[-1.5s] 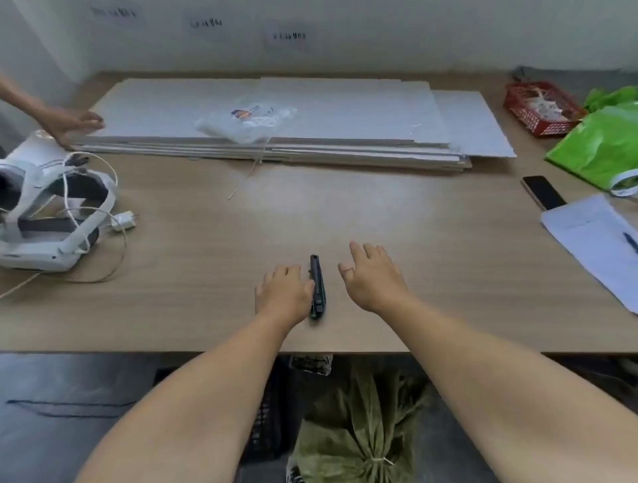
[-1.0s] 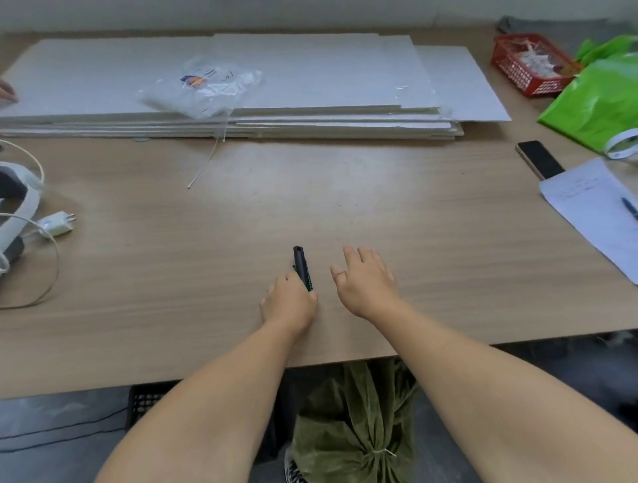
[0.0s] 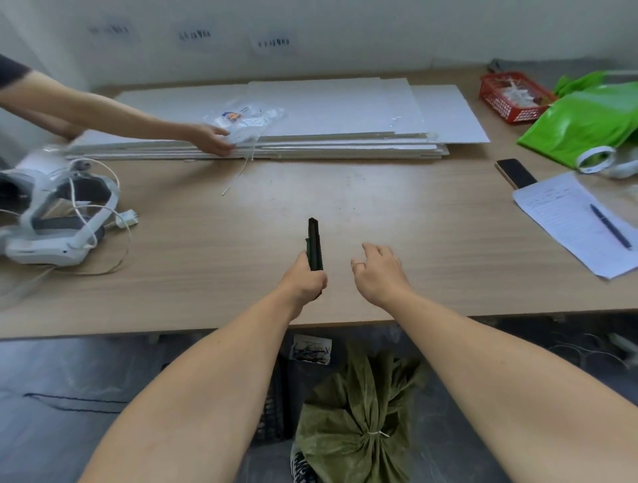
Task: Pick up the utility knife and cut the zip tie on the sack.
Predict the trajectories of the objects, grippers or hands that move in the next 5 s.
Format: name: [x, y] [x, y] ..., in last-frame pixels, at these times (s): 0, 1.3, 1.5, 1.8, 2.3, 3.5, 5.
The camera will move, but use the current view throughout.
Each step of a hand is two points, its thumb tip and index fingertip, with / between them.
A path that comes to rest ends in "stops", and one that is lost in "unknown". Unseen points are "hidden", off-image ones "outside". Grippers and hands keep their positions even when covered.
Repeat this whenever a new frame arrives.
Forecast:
black and green utility knife: [315, 254] [347, 449] [357, 448] [356, 443] [359, 453] [362, 453] [361, 444]
left hand: [322, 281]/[321, 262] [347, 474]/[343, 469] [353, 462]/[348, 455] [356, 446]/[347, 452] [357, 455]/[356, 460] [358, 449]/[352, 460] [361, 440]/[357, 445]
right hand: [356, 258]/[365, 246] [398, 444]/[395, 442] [393, 441]/[392, 437] [379, 429]/[381, 424] [366, 435]/[366, 440] [373, 431]/[378, 436] [372, 425]/[364, 429]

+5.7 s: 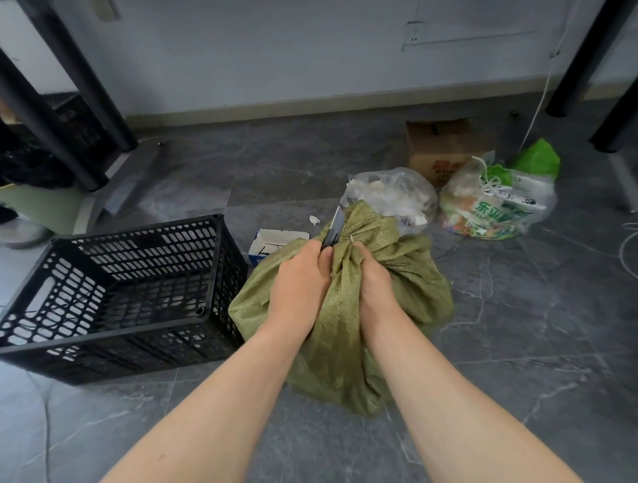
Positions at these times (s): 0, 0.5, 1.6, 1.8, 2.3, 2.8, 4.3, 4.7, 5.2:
black and green utility knife: [330, 239] [287, 261] [252, 240] [283, 230] [326, 199] [318, 217] [247, 242] [252, 256] [261, 288]
olive green woven sack: [342, 311] [342, 309] [335, 287] [341, 281] [376, 293] [369, 301] [349, 304] stops
white zip tie: [352, 240] [357, 227] [331, 196] [334, 186] [352, 180] [373, 174] hidden hidden hidden
left hand: [327, 243]/[321, 266] [295, 253]/[299, 250] [266, 254]/[267, 252] [295, 241]/[297, 232] [344, 210]/[338, 204] [343, 224]/[338, 220] [256, 248]/[261, 247] [260, 259]/[265, 261] [266, 285]/[258, 285]
right hand: [351, 245]/[341, 252] [355, 224]/[344, 239] [340, 187]/[341, 206] [343, 179]/[344, 195] [370, 192]/[374, 209] [381, 166]/[384, 175] [285, 240]/[282, 233] [288, 241]/[286, 236] [269, 253]/[271, 253]

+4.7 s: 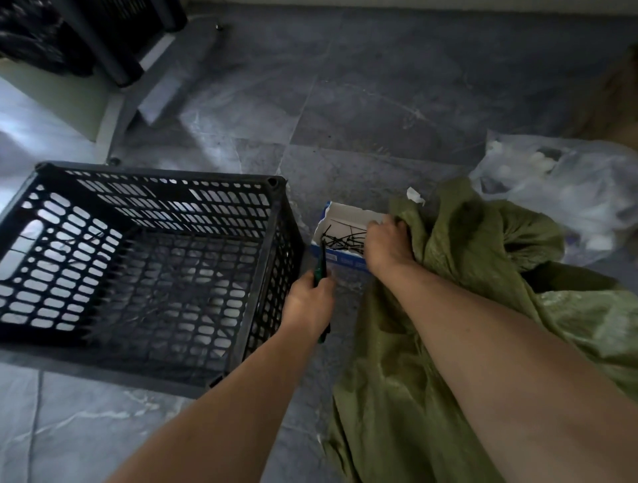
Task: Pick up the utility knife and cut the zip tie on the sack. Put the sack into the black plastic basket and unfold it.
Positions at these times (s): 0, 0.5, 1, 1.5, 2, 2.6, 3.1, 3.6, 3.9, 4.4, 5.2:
black and green utility knife: [321, 278] [325, 333] [318, 376] [315, 434] [315, 434] [315, 434] [315, 434] hidden hidden hidden hidden
olive green woven sack: [439, 354] [439, 354] [439, 354] [439, 354] [455, 380] [480, 387] [476, 385] [526, 416] [555, 479] outside [55, 456]
left hand: [330, 276]/[337, 277] [331, 317]/[317, 309] [316, 370]/[307, 363] [337, 327]/[341, 328] [493, 375]/[420, 304] [491, 434]/[430, 346] [494, 443]/[403, 352] outside/[506, 429] unknown
right hand: [377, 241]/[374, 228] [348, 268]/[349, 262] [338, 287]/[341, 279] [349, 259]/[346, 260] [510, 332]/[552, 287] outside [620, 384]/outside outside unknown

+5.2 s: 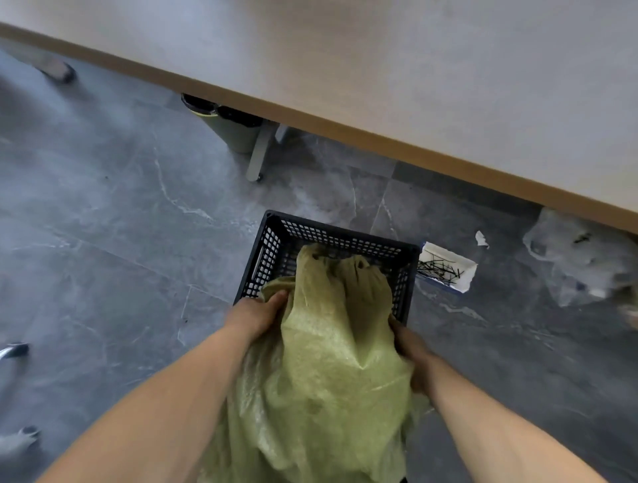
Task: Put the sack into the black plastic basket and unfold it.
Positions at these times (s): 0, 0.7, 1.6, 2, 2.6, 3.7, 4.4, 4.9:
olive green woven sack: [324, 373] [310, 348] [309, 348] [314, 347] [309, 350] [304, 349] [310, 313] [309, 296]
left hand: [285, 289]/[261, 309] [260, 266]/[243, 282] [270, 261]/[253, 270] [277, 259]/[255, 273] [261, 274]/[261, 282] [218, 316]/[225, 328] [258, 278]/[255, 261] [231, 265]/[226, 267]
right hand: [375, 310]/[367, 335] [389, 298]/[365, 308] [371, 301]/[376, 307] [375, 302]/[393, 299] [378, 325]/[387, 340] [390, 364]/[394, 371] [378, 316]/[386, 301] [385, 315]/[386, 307]

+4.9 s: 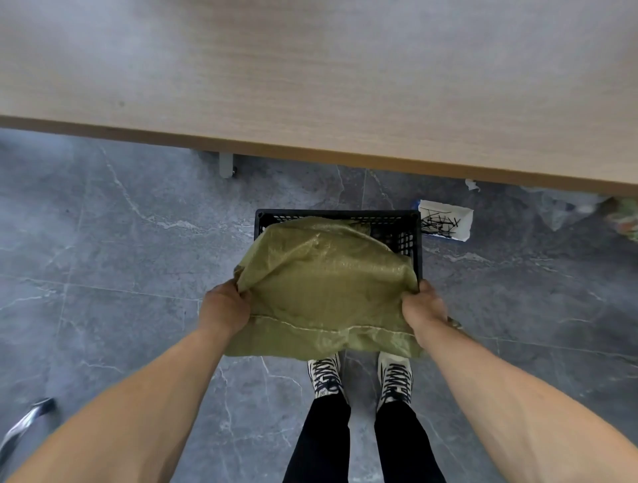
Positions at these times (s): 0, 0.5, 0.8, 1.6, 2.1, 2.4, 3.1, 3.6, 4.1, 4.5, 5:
olive green woven sack: [325, 289] [340, 278] [342, 287] [327, 313] [336, 317] [338, 317] [315, 349] [312, 370] [318, 391] [313, 414] [307, 437]
left hand: [245, 287]/[239, 289] [256, 275]/[241, 270] [232, 275]/[230, 287] [196, 296]/[200, 318] [182, 283]/[198, 279] [174, 299]/[189, 297] [139, 317]/[127, 358] [118, 314]/[114, 359] [107, 328]/[94, 370] [90, 358]/[71, 405] [68, 368]/[34, 423]
right hand: [410, 296]/[408, 287] [442, 277]/[436, 249] [464, 283]/[446, 279] [438, 292]/[444, 319] [468, 278]/[463, 276] [482, 277]/[472, 273] [477, 307]/[476, 334] [479, 297]/[485, 337] [499, 308]/[508, 355] [491, 337]/[511, 386] [515, 322]/[542, 376]

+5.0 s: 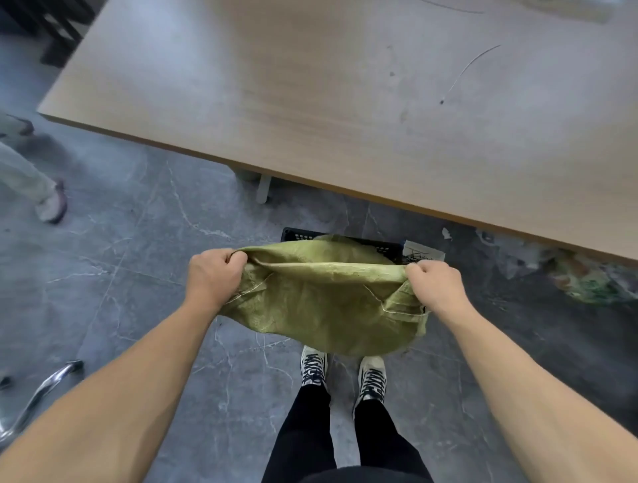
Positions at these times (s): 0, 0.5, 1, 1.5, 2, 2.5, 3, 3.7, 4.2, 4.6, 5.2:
olive green woven sack: [327, 296] [331, 291] [339, 284] [337, 272] [341, 270] [349, 269] [364, 268] [364, 259] [374, 257] [379, 264] [408, 265]
left hand: [238, 254]/[225, 271] [241, 249]/[230, 267] [249, 237]/[240, 258] [259, 217]/[260, 225] [252, 214]/[259, 225] [239, 210]/[245, 222] [242, 189]/[251, 207] [220, 165]/[230, 186] [220, 151]/[238, 171] [219, 157]/[237, 175] [184, 82]/[208, 111]
right hand: [417, 266]/[423, 284] [423, 258]/[424, 277] [437, 238]/[429, 251] [425, 237]/[420, 230] [431, 225]/[421, 225] [453, 215]/[444, 226] [485, 195]/[475, 201] [504, 178]/[489, 185] [532, 165]/[516, 170] [547, 157]/[525, 164] [634, 121]/[609, 124]

